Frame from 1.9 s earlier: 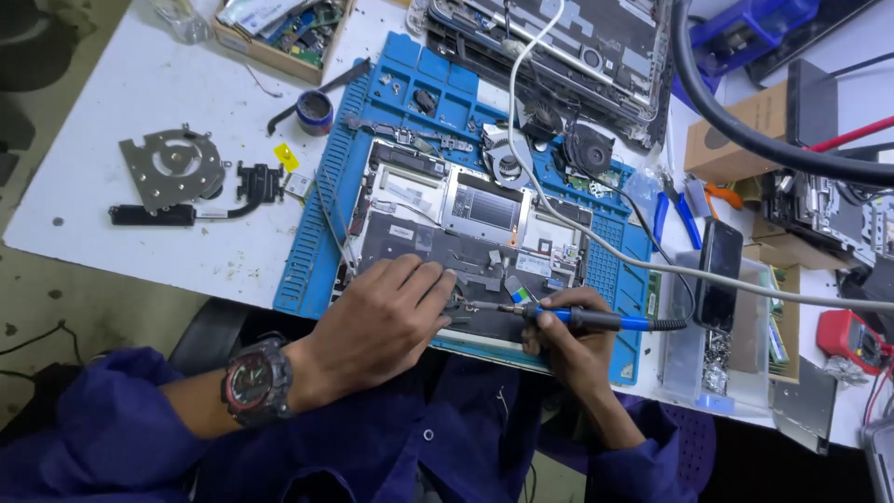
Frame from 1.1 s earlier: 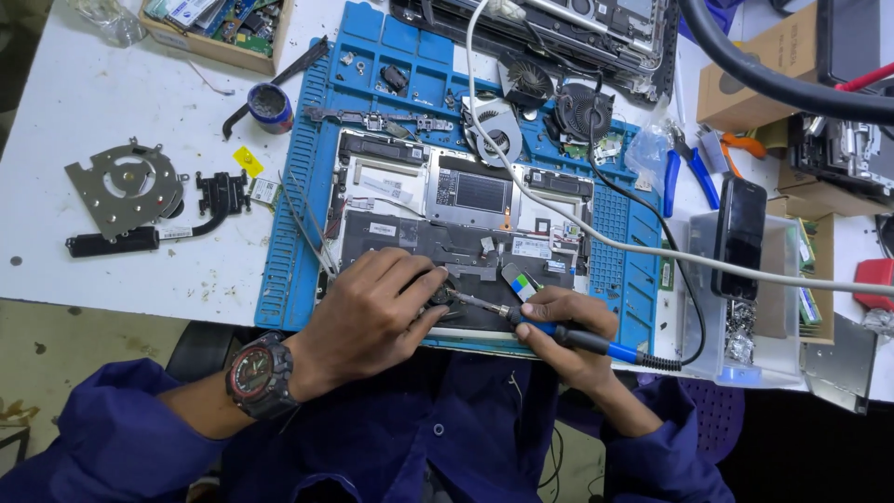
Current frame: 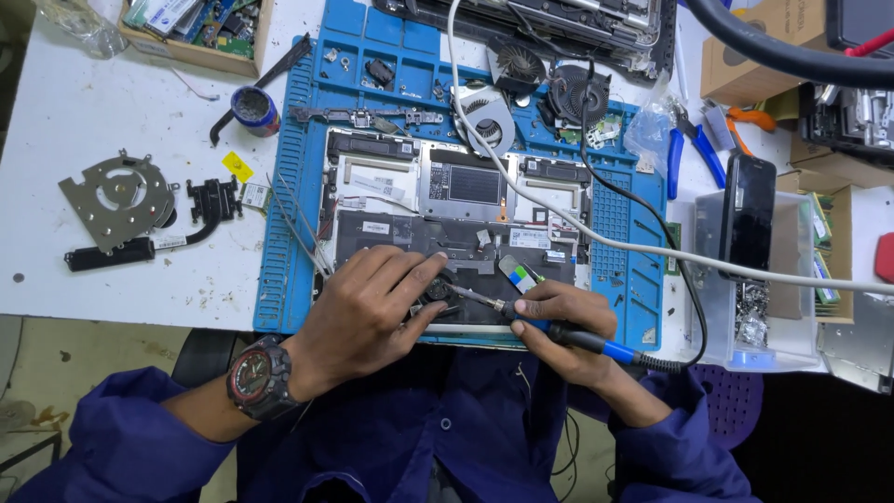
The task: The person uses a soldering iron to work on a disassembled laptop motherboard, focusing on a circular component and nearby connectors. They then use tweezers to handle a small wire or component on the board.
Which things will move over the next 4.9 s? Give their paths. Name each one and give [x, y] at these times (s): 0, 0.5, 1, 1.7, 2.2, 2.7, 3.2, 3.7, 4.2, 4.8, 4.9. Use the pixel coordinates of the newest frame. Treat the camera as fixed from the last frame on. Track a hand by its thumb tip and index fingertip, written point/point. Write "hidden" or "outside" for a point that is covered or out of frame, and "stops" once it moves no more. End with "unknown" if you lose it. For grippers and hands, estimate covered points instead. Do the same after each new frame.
blue and black soldering iron: [550, 328] [549, 332] [570, 323] [590, 307] [615, 314] [616, 314] [605, 307] [593, 302] [607, 301] [617, 309] [610, 305]
left hand: [443, 303]/[447, 258] [442, 302]/[446, 259] [447, 316]/[448, 264] [410, 347]/[405, 295] unknown
right hand: [514, 315]/[508, 305] [512, 317]/[506, 308] [534, 321]/[536, 303] [559, 288]/[553, 275] [567, 295]/[563, 280] [573, 309]/[570, 289] [571, 305]/[565, 288] [560, 292]/[555, 273] [582, 296]/[574, 278] [594, 312]/[582, 289] [587, 310]/[578, 281]

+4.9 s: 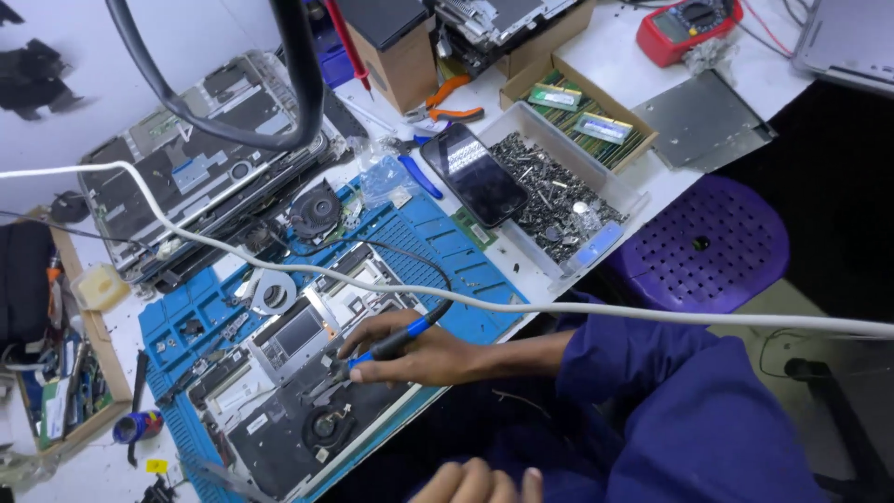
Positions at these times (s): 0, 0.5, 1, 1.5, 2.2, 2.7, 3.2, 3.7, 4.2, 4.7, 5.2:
blue and black soldering iron: [381, 348] [368, 354] [353, 352] [352, 377] stops
small dark fan base with circular motor: [324, 426] [324, 426] [316, 415] [310, 419] stops
left hand: [521, 471]/[525, 466] [311, 463]/[285, 448] [278, 455]/[278, 430] [281, 457]/[281, 424] [280, 454]/[279, 422] [280, 453]/[278, 425] stops
right hand: [352, 376]/[338, 359] [341, 386]/[337, 367] [343, 380]/[334, 364] [339, 404]/[333, 389] [334, 407]/[329, 394] stops

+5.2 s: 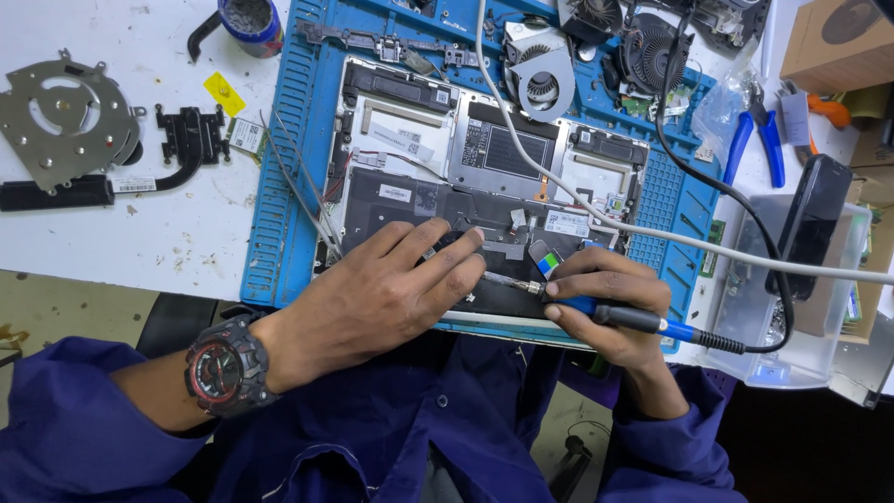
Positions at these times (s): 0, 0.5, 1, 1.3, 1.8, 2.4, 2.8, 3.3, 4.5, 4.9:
blue and black soldering iron: [601, 312] [603, 310] [615, 307] [638, 307] [646, 311] [638, 301] [639, 286] [646, 285] [626, 301] [632, 298]
small dark fan base with circular motor: [453, 249] [453, 246] [455, 247] [458, 259] [484, 253] [476, 258] [480, 256] [488, 254] [482, 257] [480, 254]
left hand: [458, 286]/[475, 259] [454, 283]/[475, 259] [448, 281]/[479, 257] [448, 278]/[479, 246] [460, 279]/[507, 252] [434, 279]/[451, 270] [460, 274]/[460, 273] [481, 273]/[469, 267] [461, 250]/[449, 273] [463, 253]/[459, 266]
right hand: [546, 308]/[550, 293] [548, 305]/[553, 291] [561, 300]/[568, 285] [582, 304]/[589, 279] [584, 313]/[595, 285] [572, 307]/[591, 279] [574, 288]/[591, 267] [582, 284]/[599, 265] [563, 297]/[584, 278] [571, 294]/[590, 276]

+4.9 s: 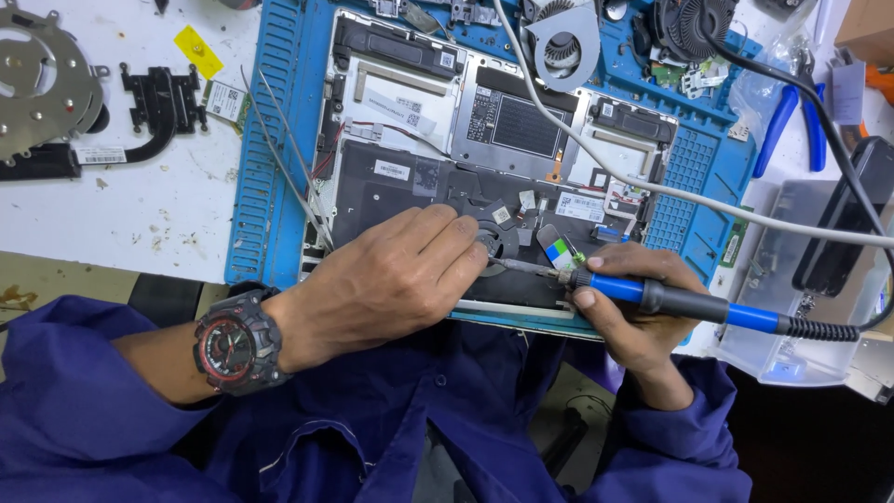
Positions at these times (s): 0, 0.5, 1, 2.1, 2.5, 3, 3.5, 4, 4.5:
blue and black soldering iron: [650, 296] [633, 295] [630, 303] [637, 333] [638, 337] [612, 330] [605, 336] [607, 336] [612, 335]
left hand: [466, 243]/[461, 256] [457, 240]/[443, 263] [458, 244]/[441, 268] [461, 240]/[449, 254] [459, 238]/[443, 258] [458, 240]/[445, 256] [457, 240]/[442, 261] [456, 239]/[443, 259] [457, 244]/[450, 253]
right hand: [583, 288]/[605, 269] [563, 286]/[582, 266] [555, 290]/[573, 271] [565, 309]/[594, 295] [587, 326]/[606, 305] [569, 316]/[579, 305] [562, 318]/[570, 312] [562, 318]/[572, 309] [571, 321]/[583, 309]

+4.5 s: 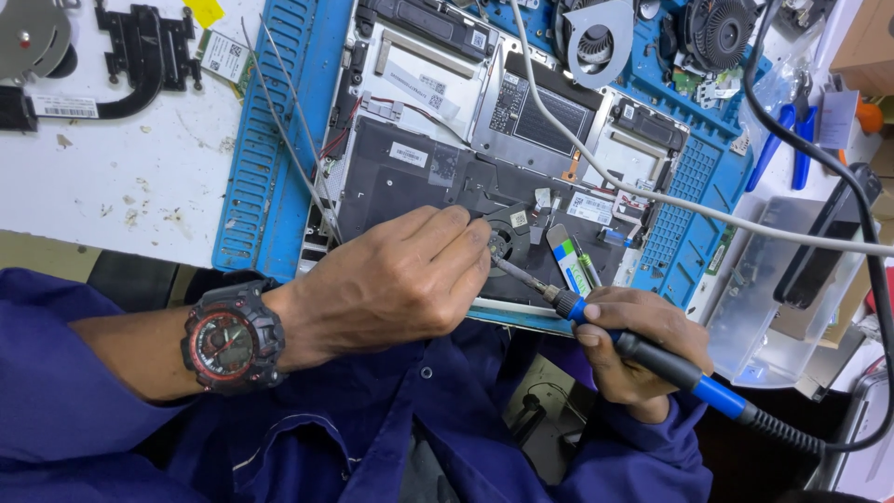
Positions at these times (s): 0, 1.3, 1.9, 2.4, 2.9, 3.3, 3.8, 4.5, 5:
blue and black soldering iron: [624, 342] [618, 351] [624, 345] [623, 346] [621, 349] [615, 360] [626, 350] [737, 299] [755, 272]
right hand: [584, 327]/[595, 315] [578, 327]/[589, 319] [581, 323]/[595, 315] [579, 324]/[593, 316] [578, 325]/[591, 317] [573, 333]/[579, 322] [581, 328]/[593, 318] [678, 288]/[695, 268] [690, 268]/[706, 254]

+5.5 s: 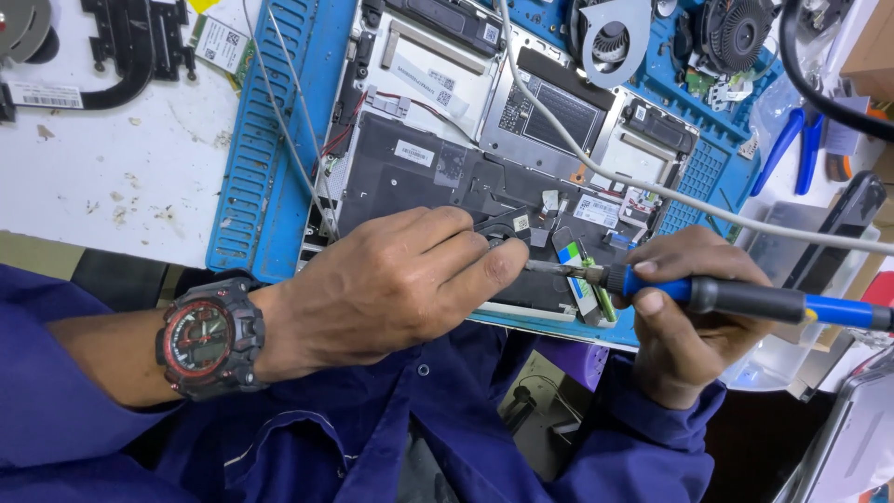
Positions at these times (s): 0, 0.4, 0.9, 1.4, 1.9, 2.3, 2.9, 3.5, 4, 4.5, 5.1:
blue and black soldering iron: [703, 295] [677, 276] [666, 245] [654, 236] [650, 221] [649, 227] [637, 219] [636, 215] [655, 224] [652, 218] [647, 214]
left hand: [492, 257]/[514, 245] [500, 268]/[518, 258] [497, 266]/[517, 260] [494, 263]/[513, 260] [491, 265]/[507, 265] [495, 265]/[508, 269] [495, 261]/[510, 261] [500, 267]/[507, 268] [502, 271]/[497, 271] [499, 268]/[500, 270] [497, 267]/[503, 266]
right hand: [643, 285]/[659, 277] [622, 268]/[639, 260] [612, 246]/[625, 232] [602, 238]/[613, 227] [601, 226]/[606, 217] [593, 230]/[606, 220] [582, 225]/[596, 218] [580, 220]/[595, 216] [599, 230]/[612, 219] [598, 223]/[611, 215] [594, 219]/[606, 211]

